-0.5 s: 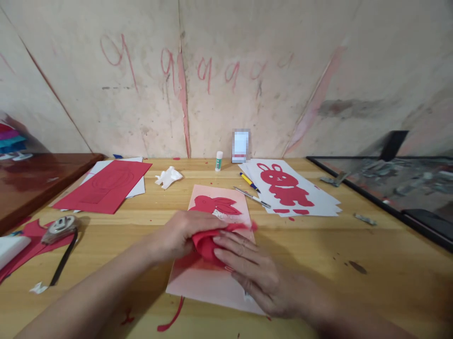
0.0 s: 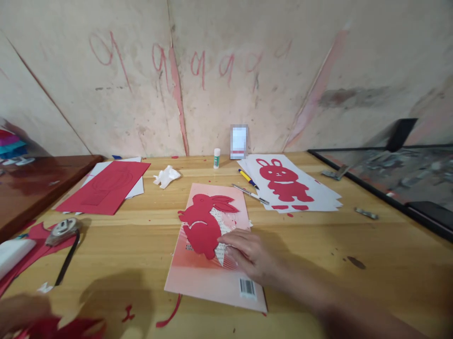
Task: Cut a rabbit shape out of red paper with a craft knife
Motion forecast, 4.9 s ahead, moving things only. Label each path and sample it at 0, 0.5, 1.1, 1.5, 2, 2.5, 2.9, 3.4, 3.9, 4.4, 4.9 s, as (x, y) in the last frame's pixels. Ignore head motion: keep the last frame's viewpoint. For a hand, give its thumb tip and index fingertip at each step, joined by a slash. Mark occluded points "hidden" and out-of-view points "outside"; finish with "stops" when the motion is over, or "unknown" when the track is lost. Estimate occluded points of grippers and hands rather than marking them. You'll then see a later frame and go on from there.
red paper rabbit cutout: (202, 225) (202, 225) (203, 224) (206, 224) (224, 213) (219, 239) (218, 241) (218, 241) (216, 238) (214, 235) (214, 235)
right hand: (230, 246)/(217, 243) (236, 227)/(227, 223) (231, 236)/(222, 231) (232, 230)/(225, 218) (234, 222)/(230, 211) (238, 232)/(233, 224) (222, 202)/(220, 198) (218, 200)/(216, 195) (213, 196)/(213, 191) (210, 200)/(212, 202) (209, 201)/(210, 203)

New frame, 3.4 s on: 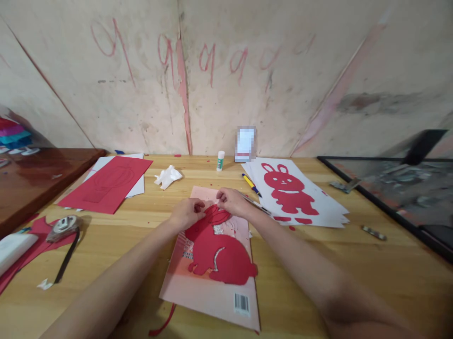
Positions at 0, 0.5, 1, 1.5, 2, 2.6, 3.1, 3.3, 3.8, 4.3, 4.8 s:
silver craft knife: (259, 206) (259, 206) (259, 206) (259, 206) (259, 206) (259, 206) (259, 206) (256, 205) (248, 202) (209, 198) (218, 194)
left hand: (204, 214)/(205, 211) (207, 208)/(207, 212) (208, 206)/(204, 211) (209, 206)/(205, 209) (209, 204)/(205, 209) (210, 206)/(205, 209) (208, 203)/(205, 208) (207, 205)/(206, 207) (206, 228)/(210, 221) (211, 245)/(210, 228) (212, 249)/(210, 231)
right hand: (219, 206)/(217, 200) (214, 202)/(214, 197) (210, 207)/(212, 208) (210, 207)/(210, 210) (211, 207)/(209, 209) (210, 207)/(208, 208) (212, 202)/(209, 203) (232, 194)/(234, 190) (246, 202)/(247, 203) (209, 199)/(201, 202) (211, 203)/(210, 212)

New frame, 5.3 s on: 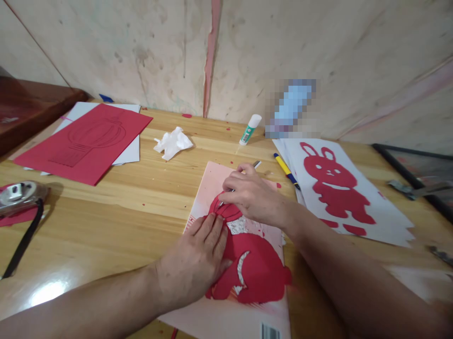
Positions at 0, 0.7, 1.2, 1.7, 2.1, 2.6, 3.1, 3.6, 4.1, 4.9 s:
silver craft knife: (239, 183) (238, 184) (241, 179) (251, 176) (259, 171) (256, 172) (260, 171) (261, 172) (265, 173) (256, 179)
left hand: (232, 258)/(228, 228) (231, 259)/(228, 228) (231, 258)/(229, 227) (229, 256)/(230, 227) (228, 255)/(230, 227) (228, 255)/(230, 224) (229, 255)/(229, 224) (228, 255)/(229, 224) (231, 246)/(232, 211) (229, 236)/(227, 209)
right hand: (231, 195)/(226, 205) (230, 194)/(226, 204) (233, 188)/(226, 200) (237, 186)/(232, 195) (241, 186)/(240, 193) (238, 187)/(236, 193) (240, 186)/(239, 192) (240, 186)/(240, 192) (240, 184)/(238, 188) (240, 189)/(233, 194)

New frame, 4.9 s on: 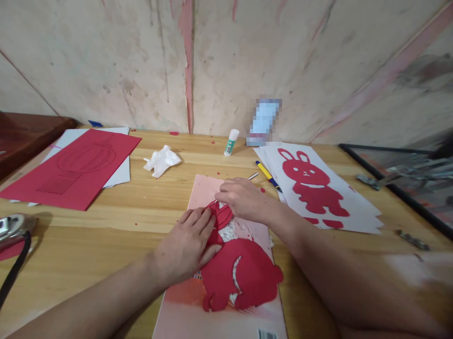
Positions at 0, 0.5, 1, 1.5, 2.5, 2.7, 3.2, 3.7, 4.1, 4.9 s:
silver craft knife: (238, 188) (237, 187) (241, 185) (242, 187) (246, 195) (247, 195) (249, 194) (240, 196) (239, 208) (228, 202)
left hand: (220, 246)/(217, 219) (220, 246)/(219, 219) (220, 245)/(218, 218) (220, 245)/(219, 219) (223, 245)/(220, 215) (222, 245)/(220, 215) (222, 245)/(221, 213) (198, 258)/(210, 242) (204, 262)/(213, 241) (202, 262)/(210, 242)
right hand: (227, 198)/(223, 204) (227, 198)/(221, 203) (228, 196)/(224, 201) (231, 197)/(225, 201) (228, 201)/(225, 204) (227, 201)/(224, 204) (230, 201)/(227, 205) (228, 204)/(222, 208) (224, 220)/(221, 223) (221, 212)/(221, 223)

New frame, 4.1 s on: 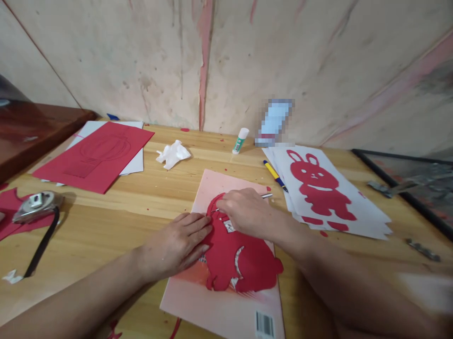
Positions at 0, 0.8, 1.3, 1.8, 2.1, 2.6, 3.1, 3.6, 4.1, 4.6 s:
silver craft knife: (245, 202) (235, 195) (229, 188) (229, 185) (233, 182) (245, 183) (256, 190) (253, 189) (255, 190) (257, 189)
left hand: (209, 246)/(218, 230) (207, 246)/(216, 230) (207, 245)/(218, 229) (207, 245)/(218, 230) (207, 245)/(218, 231) (207, 251)/(216, 229) (226, 232)/(228, 211) (224, 230)/(228, 211) (224, 230)/(227, 211) (227, 250)/(229, 228)
right hand: (230, 212)/(226, 215) (227, 205)/(226, 214) (222, 200)/(221, 211) (224, 197)/(220, 207) (226, 194)/(223, 204) (231, 184)/(233, 188) (234, 191)/(234, 195) (236, 195)/(233, 197) (234, 194)/(231, 196) (238, 194)/(240, 199)

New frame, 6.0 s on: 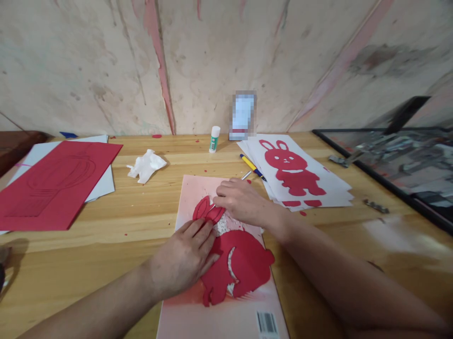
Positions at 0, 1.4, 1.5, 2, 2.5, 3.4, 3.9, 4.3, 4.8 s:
silver craft knife: (232, 190) (242, 187) (243, 187) (246, 187) (243, 190) (236, 200) stops
right hand: (220, 201)/(219, 206) (229, 197)/(230, 202) (228, 197)/(231, 202) (229, 196)/(233, 201) (231, 197)/(235, 202) (225, 214)/(226, 219) (224, 216)/(221, 220) stops

